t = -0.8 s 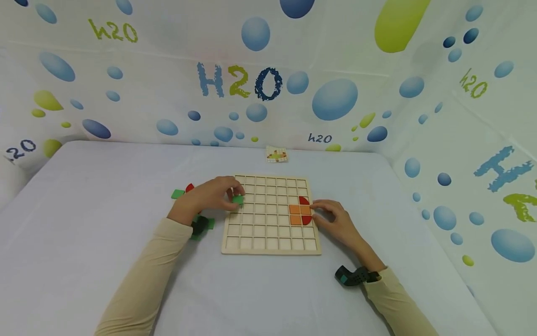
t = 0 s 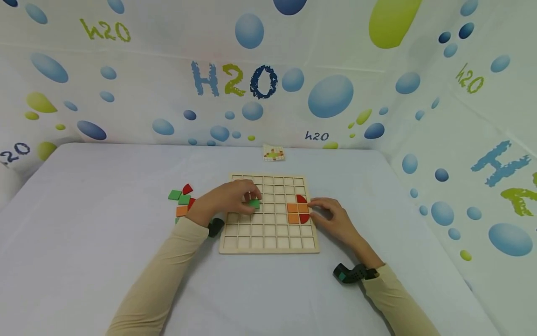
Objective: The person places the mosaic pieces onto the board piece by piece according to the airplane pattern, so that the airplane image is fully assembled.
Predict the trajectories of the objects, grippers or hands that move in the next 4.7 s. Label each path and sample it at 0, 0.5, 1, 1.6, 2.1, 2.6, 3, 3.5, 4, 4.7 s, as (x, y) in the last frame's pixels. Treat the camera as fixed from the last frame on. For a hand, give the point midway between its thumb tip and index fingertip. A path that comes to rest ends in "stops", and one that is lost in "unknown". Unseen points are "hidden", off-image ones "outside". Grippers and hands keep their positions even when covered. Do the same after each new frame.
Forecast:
green square tile: (254, 203) (266, 206) (276, 207) (280, 208) stops
left hand: (251, 206) (263, 209) (272, 208) (273, 209) (274, 210) (270, 210) (263, 209) (252, 209) (238, 210) (218, 214)

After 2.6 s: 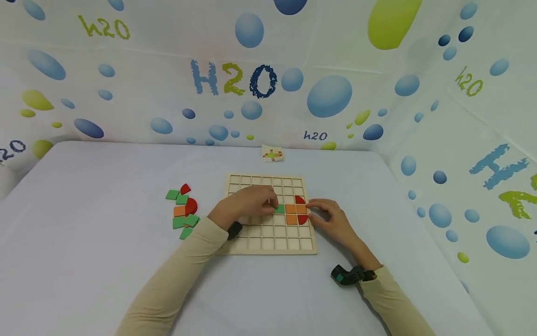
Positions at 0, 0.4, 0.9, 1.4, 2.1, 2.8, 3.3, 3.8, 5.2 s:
green square tile: (203, 224) (203, 224) (203, 224) (203, 224) (203, 224) (203, 224) (202, 220) (205, 217) (225, 212)
left hand: (268, 210) (261, 209) (251, 209) (236, 210) (216, 214) (202, 223) (198, 222) (201, 220) (220, 213)

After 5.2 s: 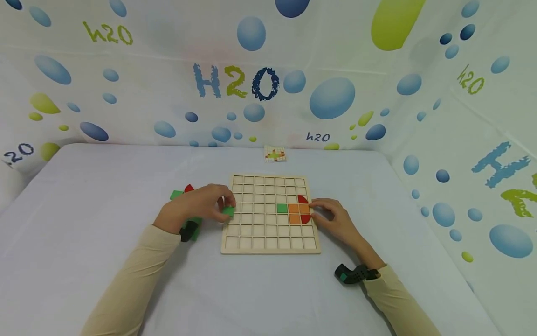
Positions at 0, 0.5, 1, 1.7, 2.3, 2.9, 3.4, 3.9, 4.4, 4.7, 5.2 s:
green square tile: (228, 212) (239, 211) (250, 213) (265, 216) (274, 217) (278, 218) (282, 219) stops
left hand: (223, 213) (235, 214) (246, 217) (262, 218) (272, 219) (272, 220) (277, 220) (274, 220) (271, 220) (267, 219) (257, 217)

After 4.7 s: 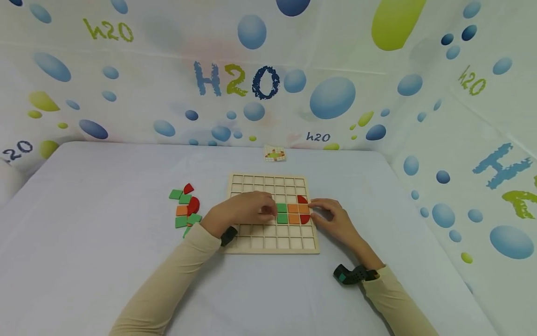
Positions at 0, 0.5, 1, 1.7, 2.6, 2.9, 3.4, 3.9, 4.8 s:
green square tile: (195, 219) (195, 219) (195, 219) (195, 219) (195, 219) (195, 220) (194, 219) (196, 218) (206, 216)
left hand: (267, 219) (256, 217) (241, 214) (214, 212) (200, 218) (197, 220) (192, 222) (194, 222) (202, 217)

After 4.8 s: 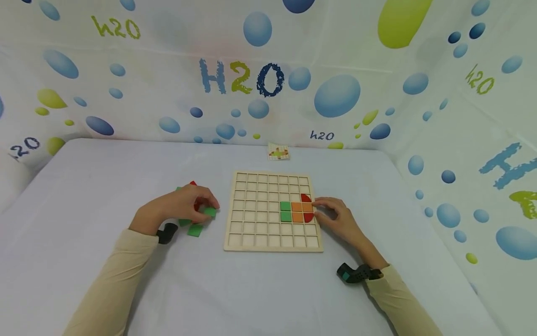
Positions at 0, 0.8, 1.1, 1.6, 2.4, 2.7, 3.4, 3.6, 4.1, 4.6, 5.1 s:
green square tile: (210, 213) (226, 210) (233, 209) (247, 211) (264, 214) (266, 215) (267, 216) (269, 216) (274, 217) stops
left hand: (206, 215) (224, 214) (231, 213) (245, 214) (263, 218) (264, 219) (265, 219) (264, 220) (268, 217) (264, 218) (255, 214)

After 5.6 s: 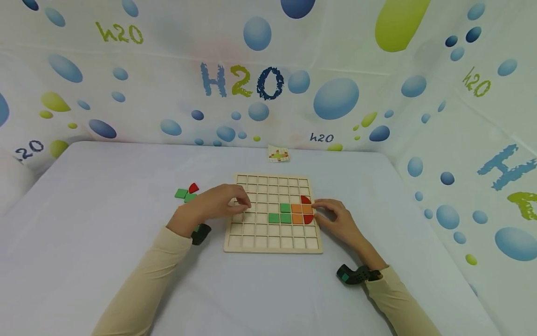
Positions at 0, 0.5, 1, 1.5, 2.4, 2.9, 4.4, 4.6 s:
green square tile: (181, 193) (181, 193) hidden hidden (181, 192) (181, 194) (196, 193) (201, 196)
left hand: (240, 210) (225, 200) (208, 193) (199, 192) (184, 195) (179, 196) (195, 194) (199, 195)

